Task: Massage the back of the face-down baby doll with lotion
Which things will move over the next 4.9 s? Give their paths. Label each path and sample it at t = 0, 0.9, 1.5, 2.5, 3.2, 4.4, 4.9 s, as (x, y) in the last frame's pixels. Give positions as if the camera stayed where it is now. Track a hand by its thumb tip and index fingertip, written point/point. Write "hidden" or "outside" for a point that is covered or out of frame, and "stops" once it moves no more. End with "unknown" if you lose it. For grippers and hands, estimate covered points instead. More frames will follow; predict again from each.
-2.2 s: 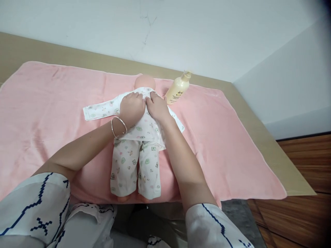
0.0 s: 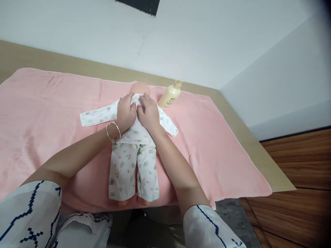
yellow lotion pump bottle: (170, 95) (173, 99) (172, 101) (176, 97) (176, 102) stops
left hand: (137, 100)/(137, 94) (167, 69)/(173, 75) (175, 69)/(180, 76) (130, 74)/(142, 74) (126, 72)/(150, 74) unknown
right hand: (140, 105)/(139, 96) (181, 84)/(179, 82) (180, 88)/(180, 80) (191, 84)/(186, 79) (134, 95)/(140, 68) (147, 155)/(202, 73) unknown

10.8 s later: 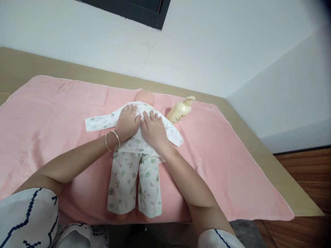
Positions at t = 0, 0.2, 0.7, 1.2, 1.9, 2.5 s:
left hand: (139, 117)/(137, 107) (144, 126)/(144, 115) (140, 120)/(142, 111) (139, 118)/(139, 109) (139, 122)/(144, 115) (137, 119)/(140, 110)
right hand: (143, 120)/(145, 111) (148, 114)/(151, 105) (146, 118)/(146, 110) (147, 120)/(151, 112) (147, 117)/(149, 111) (144, 118)/(144, 112)

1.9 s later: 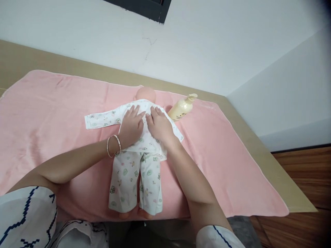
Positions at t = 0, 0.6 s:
left hand: (140, 119)/(145, 112) (138, 116)/(141, 106)

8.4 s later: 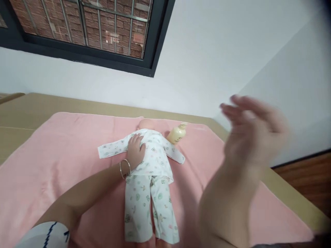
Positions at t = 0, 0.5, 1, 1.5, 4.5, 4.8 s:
left hand: (143, 143)/(145, 137) (149, 133)/(152, 131) (173, 115)/(178, 120) (154, 129)/(168, 134) (143, 135)/(149, 124) (140, 135)/(142, 132)
right hand: (231, 113)/(232, 105) (186, 126)/(185, 116) (183, 131)/(178, 123) (169, 129)/(166, 122) (136, 238)/(160, 166) (145, 150)/(142, 138)

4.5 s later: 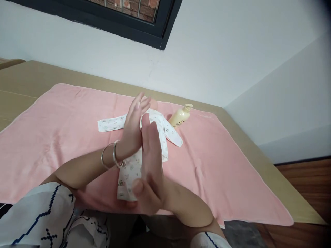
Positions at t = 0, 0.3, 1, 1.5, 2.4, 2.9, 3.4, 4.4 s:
left hand: (139, 102)/(148, 92) (140, 112)/(143, 109) (139, 114)/(142, 111) (141, 116)/(143, 113) (147, 116)/(147, 112) (144, 119)/(144, 111) stops
right hand: (118, 187)/(151, 127) (142, 125)/(141, 114) (145, 123)/(143, 116) (143, 124)/(142, 117) (148, 117)/(149, 111) (148, 117)/(152, 113) (153, 117)/(153, 115) (155, 116)/(153, 112)

